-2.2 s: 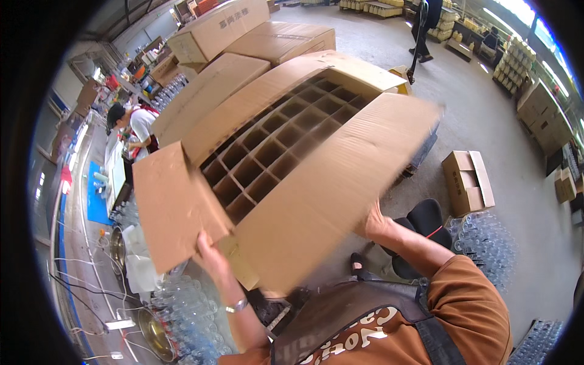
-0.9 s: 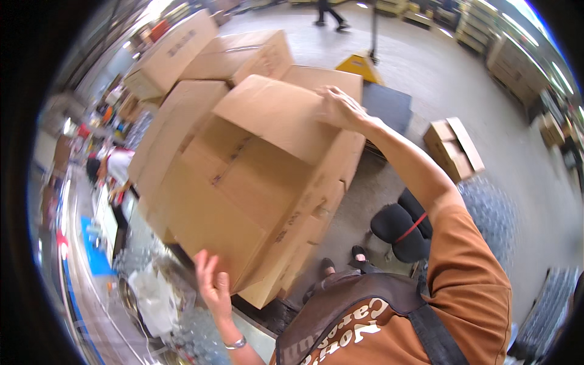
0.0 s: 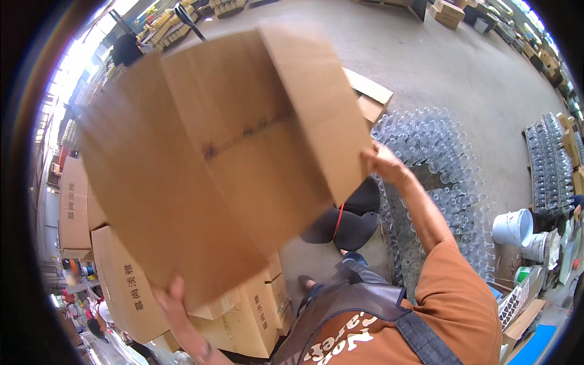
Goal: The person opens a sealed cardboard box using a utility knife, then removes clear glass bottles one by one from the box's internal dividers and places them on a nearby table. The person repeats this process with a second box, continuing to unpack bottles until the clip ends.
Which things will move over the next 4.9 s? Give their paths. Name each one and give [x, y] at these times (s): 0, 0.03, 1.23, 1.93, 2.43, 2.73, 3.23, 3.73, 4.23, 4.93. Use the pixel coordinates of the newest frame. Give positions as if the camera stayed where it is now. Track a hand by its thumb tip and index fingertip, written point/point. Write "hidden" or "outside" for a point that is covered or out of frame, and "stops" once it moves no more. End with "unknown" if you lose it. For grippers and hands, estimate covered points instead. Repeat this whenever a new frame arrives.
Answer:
empty open cardboard box: [228, 160] [235, 139] [311, 85] stops
cardboard box of bottles with green-printed tape: [123, 283] [123, 283] [123, 283] [123, 283] [121, 277] [124, 280] [127, 284] [141, 297] [139, 300] [146, 284]
left hand: [171, 275]/[149, 261] [168, 250]/[149, 238] [278, 314]/[264, 315] [184, 349]/[184, 353] [136, 332]/[141, 336] [140, 337]/[143, 340] [141, 344]/[144, 345] [133, 339]/[138, 338] [142, 352]/[148, 352] [182, 344]/[190, 345]
right hand: [360, 153]/[354, 144] [370, 136]/[363, 128] [338, 197]/[342, 200] [167, 258]/[163, 255] [102, 234]/[99, 228] [98, 245]/[98, 237] [98, 244]/[99, 231] [117, 247]/[112, 232] [164, 306]/[141, 299] [175, 178]/[177, 171]

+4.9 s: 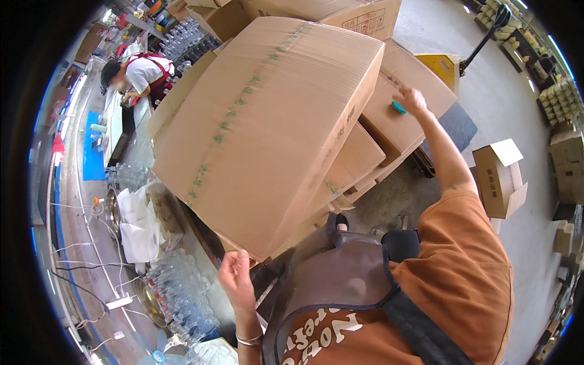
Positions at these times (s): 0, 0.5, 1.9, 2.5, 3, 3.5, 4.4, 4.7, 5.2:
cardboard box of bottles with green-printed tape: [269, 137] [272, 142] [219, 177] [214, 182] [222, 176] [213, 180] [196, 193] [203, 185] [219, 170]
teal utility knife: [399, 108] [398, 98] [190, 208] [210, 235] [204, 218] [189, 204] [206, 201] [203, 172] [180, 183]
left hand: [242, 253]/[248, 258] [238, 241]/[242, 234] [184, 188]/[181, 182] [184, 184]/[179, 185] [176, 180]/[182, 176] [173, 174]/[182, 171] [181, 201]/[191, 192] [213, 226]/[223, 216] [201, 209]/[211, 209]
right hand: [393, 96]/[398, 93] [401, 98]/[393, 94] [194, 209]/[194, 205] [210, 233]/[211, 228] [204, 222]/[205, 209] [192, 207]/[194, 201] [208, 207]/[214, 195] [209, 175]/[206, 166] [181, 187]/[180, 181]

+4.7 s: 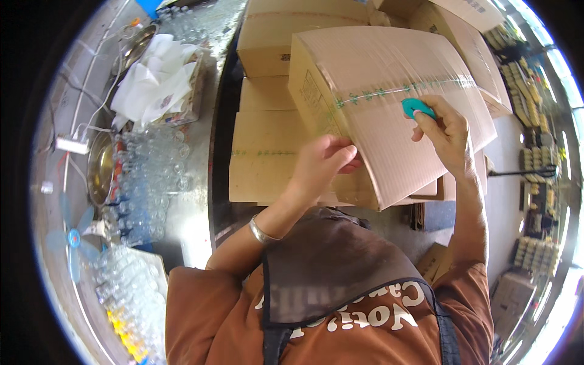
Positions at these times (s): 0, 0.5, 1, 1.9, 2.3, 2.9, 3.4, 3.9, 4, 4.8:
cardboard box of bottles with green-printed tape: [388, 109] [418, 117] [408, 110] [439, 119] [424, 112] [402, 111] [426, 112] [441, 128] [452, 132] [418, 134]
teal utility knife: [418, 109] [374, 84] [355, 84] [460, 78] [467, 77] [471, 75] [471, 84] [458, 150] [450, 157] hidden
left hand: [353, 147]/[354, 144] [358, 122]/[357, 130] [346, 115]/[345, 124] [355, 93]/[353, 97] [341, 92]/[335, 95] [294, 82]/[290, 74] [310, 74]/[281, 51] [417, 66]/[416, 68] [449, 84]/[439, 86] [409, 236]/[441, 209]
right hand: [418, 115]/[414, 105] [373, 89]/[366, 81] [359, 89]/[352, 82] [466, 72]/[459, 72] [472, 81]/[471, 77] [473, 75]/[470, 76] [471, 83]/[474, 89] [457, 156]/[461, 149] [448, 163]/[454, 155] [416, 236]/[432, 216]

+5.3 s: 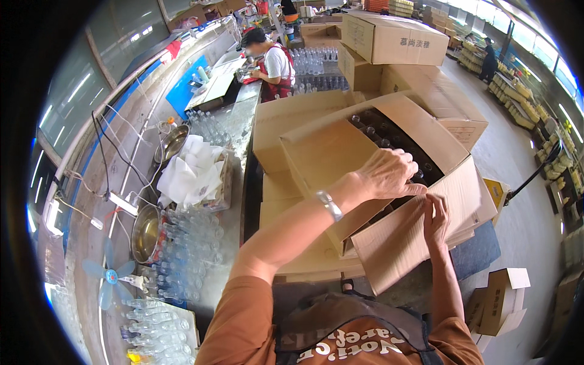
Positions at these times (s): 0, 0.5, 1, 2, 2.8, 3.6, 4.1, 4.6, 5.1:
cardboard box of bottles with green-printed tape: [388, 173] [370, 188] [374, 177] [286, 178] stops
bunch of clear glass bottles: hidden hidden hidden [353, 193] [375, 178] [338, 143] [179, 263] [198, 303] [193, 286]
bunch of clear glass bottles: hidden hidden hidden [407, 169] [407, 155] [414, 139] [300, 209] [204, 265] [194, 268]
left hand: [426, 193]/[400, 178] [355, 274]/[321, 225] [359, 240]/[327, 207] [353, 203]/[352, 182] [382, 181]/[378, 173] [310, 91]/[299, 75] [123, 254]/[113, 247] [184, 291]/[178, 293] [184, 272]/[179, 274]
right hand: [429, 202]/[429, 196] [416, 174]/[425, 164] [421, 179]/[429, 165] [407, 183]/[401, 161] [397, 158]/[397, 138] [410, 110]/[410, 102] unknown

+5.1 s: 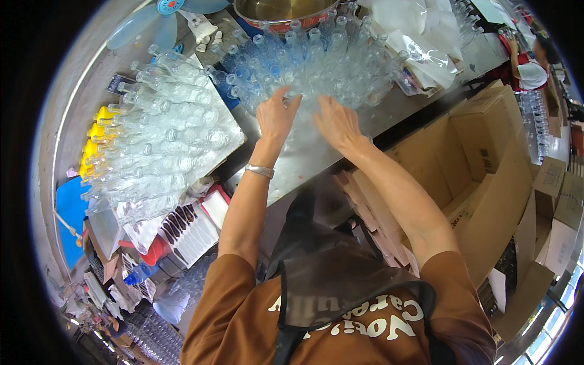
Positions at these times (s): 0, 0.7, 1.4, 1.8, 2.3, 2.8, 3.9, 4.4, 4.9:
bunch of clear glass bottles: [290, 123] [268, 120] [270, 116] hidden hidden hidden hidden hidden hidden
bunch of clear glass bottles: hidden hidden hidden hidden hidden [504, 277] [499, 264] [521, 311] [490, 280]
bunch of clear glass bottles: hidden hidden hidden hidden hidden [502, 278] [512, 307] [489, 306] [498, 322]
long cardboard divider strip: [504, 314] [504, 314] [504, 314] [504, 314] [504, 314] [491, 293] [484, 271] stops
left hand: [300, 98]/[287, 87] [264, 93]/[257, 95] [244, 104]/[246, 102] [203, 119]/[210, 109] [466, 308]/[493, 291] [482, 295]/[495, 282] [493, 267]/[500, 258] [540, 302]/[541, 293] [510, 282]/[510, 272]
right hand: [315, 115]/[324, 105] [293, 127]/[301, 122] [255, 153]/[266, 151] [240, 147]/[251, 145] [515, 280]/[530, 282] [489, 288]/[501, 280] [517, 318]/[522, 313] [500, 287]/[503, 280] [514, 309]/[517, 306]

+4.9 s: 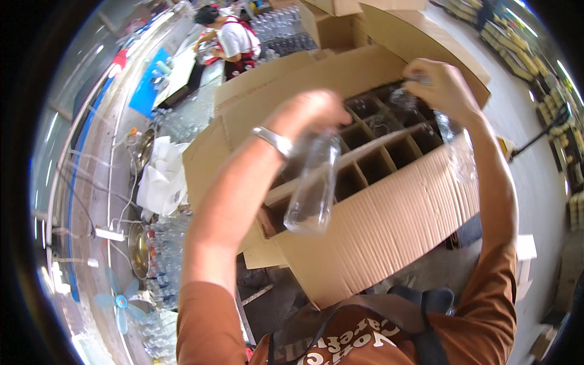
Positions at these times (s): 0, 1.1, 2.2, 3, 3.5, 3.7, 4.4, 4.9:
bunch of clear glass bottles: [312, 178] [171, 266] [186, 253] hidden hidden hidden hidden hidden
bunch of clear glass bottles: [438, 123] [184, 228] [192, 222] hidden hidden hidden hidden hidden
long cardboard divider strip: [351, 157] [351, 157] [351, 157] [351, 157] [333, 170] [333, 172] [328, 184] [336, 169]
left hand: [346, 117]/[334, 119] [166, 254]/[166, 254] [184, 243]/[183, 239] [304, 276]/[292, 225] [275, 192]/[272, 187] [276, 198]/[273, 197] [281, 199]/[279, 202] [267, 161]/[258, 135]
right hand: [411, 86]/[412, 78] [163, 215]/[164, 208] [187, 217]/[189, 210] [192, 149]/[190, 142] [344, 162]/[339, 159] [348, 162]/[350, 164] [322, 194]/[316, 176] [312, 123]/[313, 111]

